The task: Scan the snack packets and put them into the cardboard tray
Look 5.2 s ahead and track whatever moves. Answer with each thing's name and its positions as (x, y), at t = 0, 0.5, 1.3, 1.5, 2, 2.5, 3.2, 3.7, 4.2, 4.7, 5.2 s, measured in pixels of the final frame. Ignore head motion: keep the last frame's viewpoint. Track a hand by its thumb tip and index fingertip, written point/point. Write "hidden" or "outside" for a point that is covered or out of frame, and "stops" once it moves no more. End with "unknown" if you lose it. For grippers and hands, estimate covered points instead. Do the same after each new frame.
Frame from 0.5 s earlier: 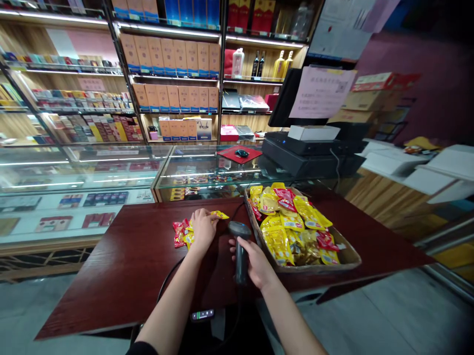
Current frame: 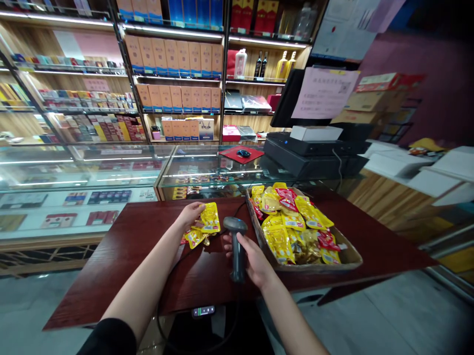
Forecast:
black handheld barcode scanner: (236, 242) (232, 236) (218, 252) (218, 251) (217, 250) (252, 218) (330, 197) (287, 201) (224, 231) (223, 233) (222, 241)
yellow snack packet: (210, 217) (215, 218) (213, 207) (212, 207) (212, 206) (225, 210) (308, 198) (270, 195) hidden hidden hidden
yellow snack packet: (196, 235) (196, 235) (196, 235) (196, 235) (196, 235) (196, 235) (196, 235) (196, 235) (206, 228) (204, 225) (208, 218)
left hand: (208, 206)/(207, 208) (214, 212)/(215, 212) (214, 208)/(212, 202) (214, 208)/(211, 202) (215, 208)/(212, 202) (225, 209)/(224, 204) (307, 192)/(294, 187) (250, 198)/(248, 193) (200, 225)/(206, 219) (199, 231)/(200, 220) (212, 222)/(211, 218)
right hand: (237, 234)/(230, 236) (233, 228)/(228, 232) (216, 244)/(212, 246) (217, 244)/(211, 249) (216, 243)/(210, 247) (243, 215)/(246, 210) (322, 184)/(323, 190) (280, 187)/(278, 190) (217, 226)/(219, 226) (216, 229)/(219, 229) (218, 234)/(217, 233)

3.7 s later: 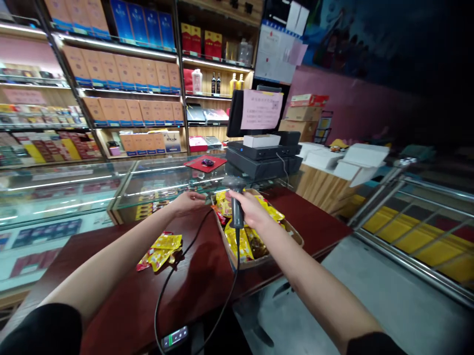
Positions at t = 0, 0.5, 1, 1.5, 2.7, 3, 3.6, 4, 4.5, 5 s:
black handheld barcode scanner: (236, 202) (186, 242) (184, 245) (181, 254) (177, 279) (178, 274) (181, 262) (200, 222) (246, 185) (263, 187)
yellow snack packet: (168, 242) (168, 243) (167, 240) (168, 233) (177, 232) (177, 229) (175, 229) (184, 221) (229, 190) (232, 197)
left hand: (208, 205)/(207, 200) (163, 242)/(170, 234) (162, 248)/(164, 237) (173, 236)/(174, 232) (182, 232)/(182, 232) (180, 229)/(181, 230) (179, 229)/(179, 230) (185, 222)/(186, 221) (232, 190)/(225, 186) (236, 192)/(230, 187)
right hand: (229, 191)/(228, 193) (177, 239)/(180, 238) (176, 242)/(181, 242) (175, 248)/(177, 246) (171, 278)/(172, 275) (174, 273)/(172, 269) (178, 260)/(178, 253) (196, 216)/(196, 216) (242, 178)/(241, 184) (261, 180)/(258, 183)

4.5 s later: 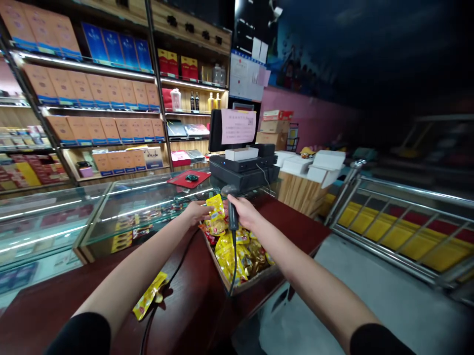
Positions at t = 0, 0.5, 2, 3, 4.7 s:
black handheld barcode scanner: (231, 202) (248, 202) (172, 279) (156, 311) (234, 223)
yellow snack packet: (149, 297) (149, 297) (152, 292) (156, 251) (213, 223)
left hand: (218, 207)/(211, 203) (222, 209)/(216, 204) (149, 294)/(142, 290) (155, 250)/(151, 251) (216, 221)/(211, 222)
right hand: (227, 195)/(227, 202) (245, 195)/(243, 198) (166, 276)/(168, 272) (150, 311)/(151, 315) (231, 217)/(226, 216)

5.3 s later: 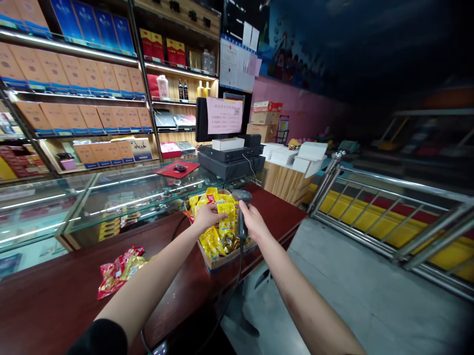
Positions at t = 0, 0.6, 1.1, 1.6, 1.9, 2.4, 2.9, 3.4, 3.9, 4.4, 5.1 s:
black handheld barcode scanner: (199, 208) (183, 212) (153, 248) (152, 250) (152, 246) (138, 275) (136, 277) (136, 280) (136, 281) (179, 234) (248, 214)
yellow snack packet: (226, 210) (225, 225) stops
gold foil snack packet: (134, 266) (134, 266) (134, 266) (141, 265) (130, 257) (126, 238) (129, 236) (131, 239) (132, 239) (159, 226) (228, 203)
left hand: (231, 215)/(225, 214) (156, 224)/(156, 221) (138, 265)/(141, 250) (144, 270)/(143, 258) (143, 248)/(138, 248) (133, 227)/(133, 226) (133, 227)/(134, 225) (137, 230)/(137, 229) (139, 231)/(138, 229) (159, 219)/(160, 216) (226, 200)/(224, 197)

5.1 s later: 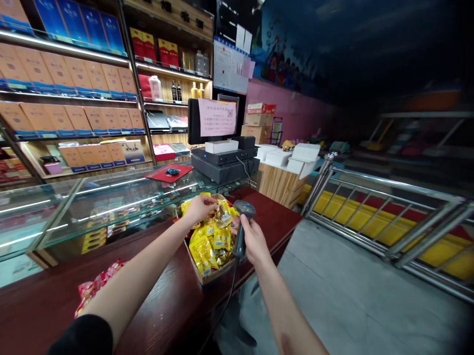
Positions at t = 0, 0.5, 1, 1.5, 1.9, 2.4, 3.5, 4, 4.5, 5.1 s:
black handheld barcode scanner: (242, 223) (223, 225) (135, 264) (131, 264) (155, 253) (153, 261) (129, 304) (128, 298) (136, 289) (190, 233)
gold foil snack packet: (221, 210) (195, 219) hidden hidden hidden hidden hidden hidden hidden hidden
red snack packet: (111, 273) (111, 273) (111, 273) (111, 273) (123, 270) (127, 262) (128, 253) (129, 254) (131, 253) (164, 229)
left hand: (219, 208)/(217, 204) (196, 214)/(194, 212) (91, 271)/(100, 262) (118, 280)/(113, 269) (123, 276)/(129, 261) (128, 256)/(127, 247) (132, 248)/(131, 250) (131, 250)/(130, 252) (133, 249)/(132, 250) (158, 232)/(165, 227)
right hand: (241, 214)/(238, 215) (221, 218)/(219, 217) (127, 256)/(131, 259) (127, 253)/(130, 262) (152, 248)/(152, 248) (152, 254)/(151, 253) (118, 300)/(127, 302) (116, 296)/(127, 296) (121, 287)/(134, 285) (178, 234)/(187, 224)

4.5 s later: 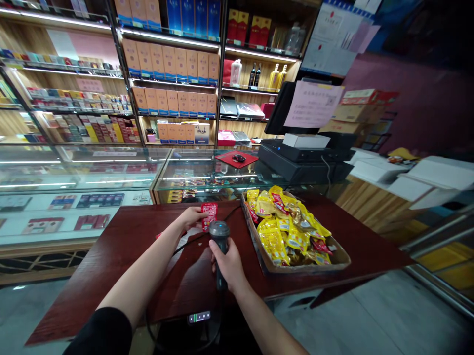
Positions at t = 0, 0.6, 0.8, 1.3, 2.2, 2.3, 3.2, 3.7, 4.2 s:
black handheld barcode scanner: (220, 247) (277, 221) (310, 212) (324, 197) (213, 234) (209, 240) (222, 234) (226, 239) (214, 257)
red snack packet: (209, 217) (245, 208) (275, 199) (282, 199) stops
red snack packet: (159, 236) (159, 236) (159, 236) (159, 236) (159, 236) (176, 230) (200, 225) (209, 222) (208, 220)
left hand: (213, 214)/(210, 215) (245, 209)/(247, 207) (279, 201)/(278, 196) (285, 194)/(276, 188) (177, 228)/(173, 218) (180, 236)/(176, 221) (201, 225)/(201, 225) (210, 220)/(208, 219) (210, 216)/(206, 216)
right hand: (212, 240)/(216, 243) (268, 218)/(271, 212) (300, 203)/(303, 199) (315, 191)/(315, 191) (204, 230)/(207, 227) (199, 235)/(204, 234) (211, 231)/(217, 228) (217, 232)/(221, 232) (210, 250)/(208, 254)

